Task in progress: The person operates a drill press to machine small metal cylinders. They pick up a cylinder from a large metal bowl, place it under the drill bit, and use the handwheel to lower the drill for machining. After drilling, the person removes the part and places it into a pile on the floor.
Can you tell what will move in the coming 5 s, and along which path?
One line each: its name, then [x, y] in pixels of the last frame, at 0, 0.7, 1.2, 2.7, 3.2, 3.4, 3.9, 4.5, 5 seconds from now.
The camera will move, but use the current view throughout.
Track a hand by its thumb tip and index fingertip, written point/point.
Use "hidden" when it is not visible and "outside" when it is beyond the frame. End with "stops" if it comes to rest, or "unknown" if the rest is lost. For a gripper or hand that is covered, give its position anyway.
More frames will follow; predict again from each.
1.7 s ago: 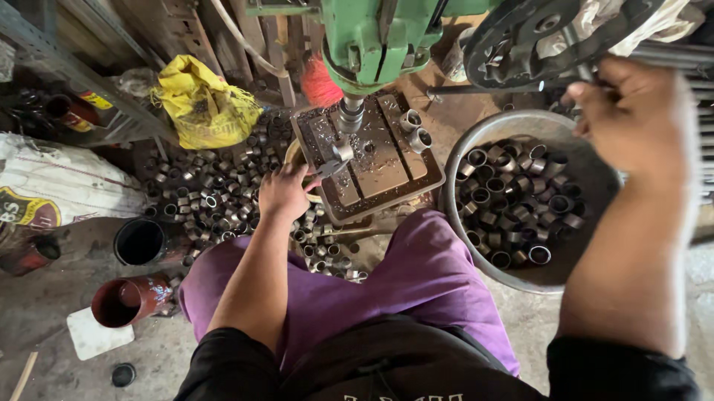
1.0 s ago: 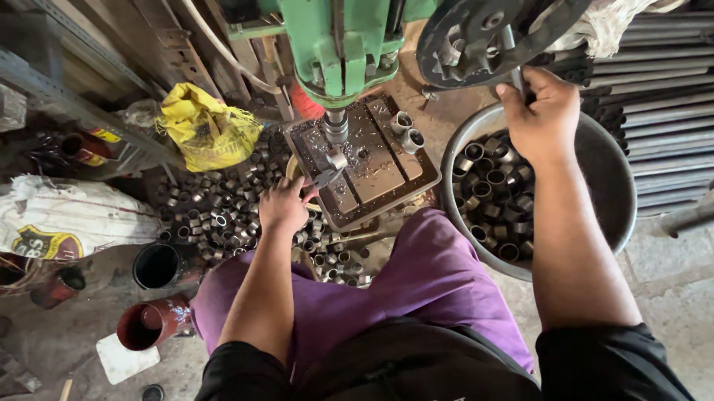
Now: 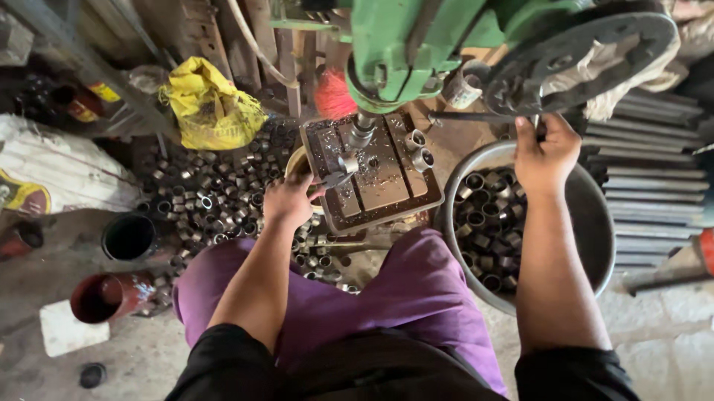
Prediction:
black drill press handwheel with feed lever: [567, 61] [567, 62] [569, 60] [566, 47] [566, 49] [564, 48] [558, 55] [614, 46] [575, 44]
left hand: [323, 190]/[313, 179] [324, 193]/[312, 186] [322, 193]/[308, 186] [310, 193]/[305, 176] [312, 188]/[308, 176] [312, 186]/[308, 177] [318, 189]/[306, 178] [323, 191]/[310, 182] [303, 195]/[302, 173]
right hand: [520, 119]/[521, 128] [528, 114]/[523, 128] [538, 107]/[526, 122] [545, 120]/[544, 122] [551, 117]/[547, 123] [547, 117]/[545, 124] [540, 120]/[538, 112] [630, 137]/[680, 116] [601, 173]/[649, 163]

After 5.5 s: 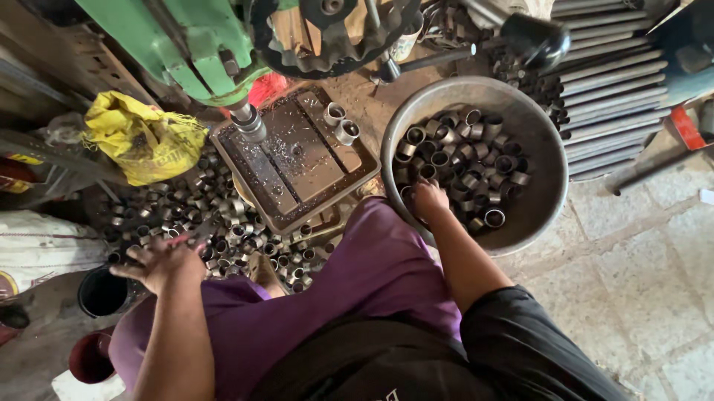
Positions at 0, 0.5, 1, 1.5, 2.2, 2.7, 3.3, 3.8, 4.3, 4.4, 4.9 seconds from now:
black drill press handwheel with feed lever: [332, 7] [332, 7] [332, 7] [332, 7] [332, 7] [332, 7] [398, 10] [382, 9] [383, 14] [387, 14] [399, 12]
red-handled pliers: [192, 236] [211, 226] [227, 217] [300, 229] [289, 226] [260, 195] stops
small hollow metal cylinder: hidden hidden [430, 178] [358, 192] [317, 205] [273, 172] [275, 166] stops
left hand: [202, 250]/[187, 238] [214, 243]/[198, 238] [221, 243]/[216, 232] [269, 259]/[287, 245] [264, 247]/[276, 233] [253, 207]/[241, 199] [251, 208]/[241, 192] [253, 203]/[238, 190] stops
right hand: [411, 196]/[412, 191] [403, 196]/[420, 175] [446, 173]/[433, 171] [361, 202]/[357, 179] [342, 209]/[344, 178] [463, 133]/[462, 110] [429, 89]/[422, 65] [415, 87]/[414, 84] stops

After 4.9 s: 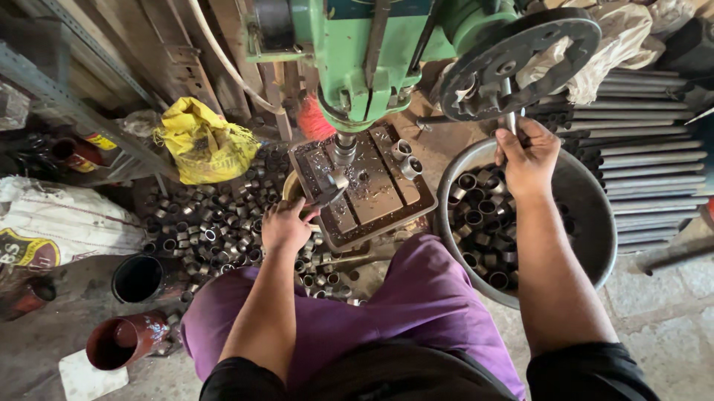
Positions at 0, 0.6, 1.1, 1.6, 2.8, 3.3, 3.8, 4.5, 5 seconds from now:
red-handled pliers: [322, 200] [320, 198] [324, 201] [323, 202] [323, 198] [289, 206] [262, 229] [332, 228] [363, 238]
small hollow metal cylinder: [339, 180] [336, 179] [340, 180] [338, 182] [340, 178] [304, 185] hidden hidden hidden
small hollow metal cylinder: hidden hidden hidden hidden hidden hidden [462, 190] [466, 207] [400, 220]
left hand: [316, 212]/[303, 199] [313, 210]/[300, 201] [319, 210]/[306, 203] [318, 211]/[303, 202] [315, 215]/[305, 204] [274, 231]/[272, 222] [259, 255]/[247, 245] [319, 254]/[319, 247] [344, 259]/[350, 244]
right hand: [501, 129]/[500, 125] [484, 129]/[484, 128] outside [526, 125]/[515, 111] [618, 180]/[689, 131] [561, 160]/[587, 143] [458, 197]/[467, 180] [482, 197]/[468, 196] [407, 207]/[408, 219]

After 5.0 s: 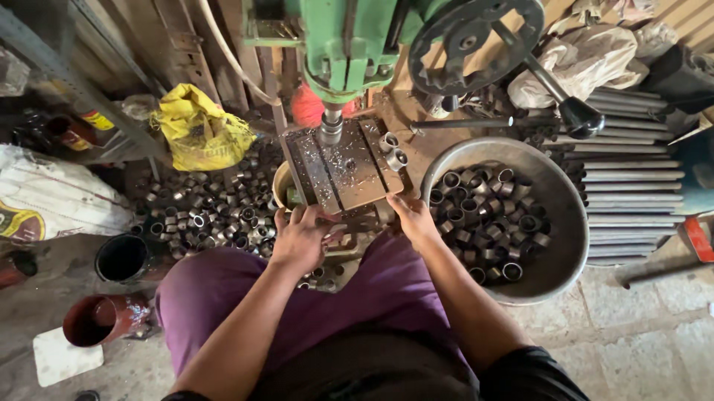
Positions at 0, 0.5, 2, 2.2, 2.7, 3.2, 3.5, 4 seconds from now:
black drill press handwheel with feed lever: [470, 42] [470, 42] [494, 65] [491, 65] [496, 68] [502, 68] stops
red-handled pliers: [346, 222] [343, 217] [314, 187] stops
small hollow metal cylinder: [384, 209] [376, 205] [330, 170] stops
left hand: [325, 241]/[333, 227] [314, 239]/[323, 228] [305, 199]/[296, 185] stops
right hand: [391, 197]/[392, 210] [384, 191]/[382, 198] [482, 132]/[484, 122] [483, 128]/[488, 121] [475, 124]/[478, 123] [478, 125]/[481, 127] [475, 122]/[477, 122] [472, 122]/[473, 118]

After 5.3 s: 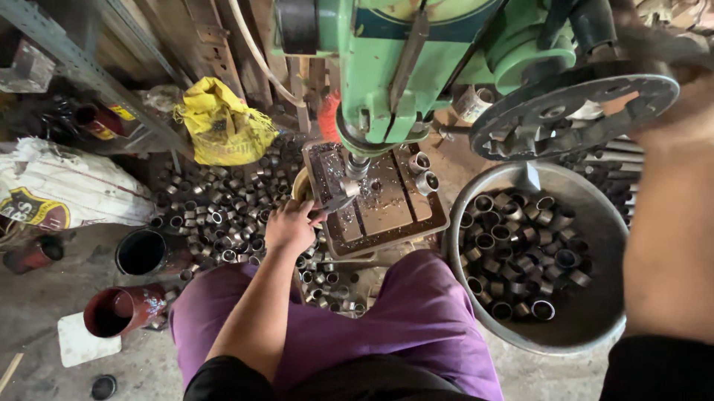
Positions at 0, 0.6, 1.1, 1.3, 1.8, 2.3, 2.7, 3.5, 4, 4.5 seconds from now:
black drill press handwheel with feed lever: [562, 113] [554, 110] [547, 110] [552, 108] [568, 115] [568, 115] [568, 115] [568, 115] [568, 115] [562, 125]
red-handled pliers: [330, 206] [331, 204] [330, 204] [323, 201] [322, 201] [265, 217] [276, 213] [367, 255] [347, 234] [331, 206]
small hollow metal cylinder: [349, 187] [350, 187] [349, 185] [343, 181] [336, 177] hidden hidden hidden hidden hidden
small hollow metal cylinder: hidden hidden hidden hidden hidden hidden [494, 246] [413, 254] [371, 216] [351, 189]
left hand: [326, 215]/[311, 206] [323, 213]/[311, 204] [322, 215]/[310, 210] [310, 214]/[304, 200] [310, 219]/[297, 206] [261, 235]/[246, 220] [266, 250]/[263, 239] [336, 273]/[347, 264] [331, 241]/[321, 227] [326, 216]/[313, 200]
right hand: [566, 82]/[579, 48] [550, 158]/[550, 158] [516, 153]/[516, 158] [625, 194]/[658, 165] [680, 239]/outside [480, 271]/[490, 252] [492, 251]/[495, 246] [417, 227]/[406, 235] [464, 211]/[461, 205] [671, 176]/[678, 163]

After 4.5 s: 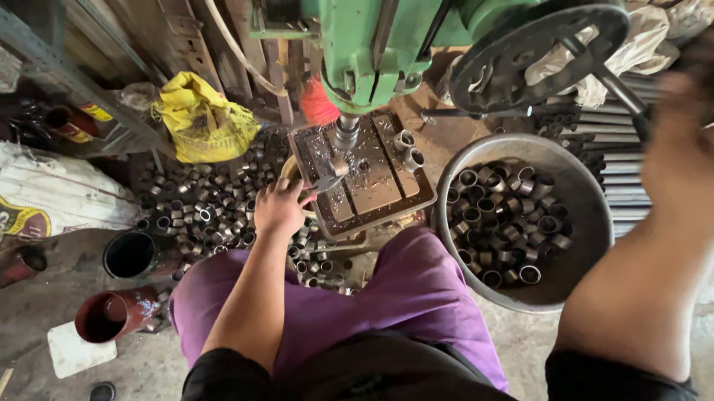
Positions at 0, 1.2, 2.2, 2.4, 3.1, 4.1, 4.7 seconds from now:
right hand: [636, 113]/[641, 100] [525, 120]/[531, 112] [514, 117]/[521, 112] [512, 118]/[519, 112] [558, 13]/[543, 15] [549, 141]/[542, 115] [510, 128]/[508, 111]

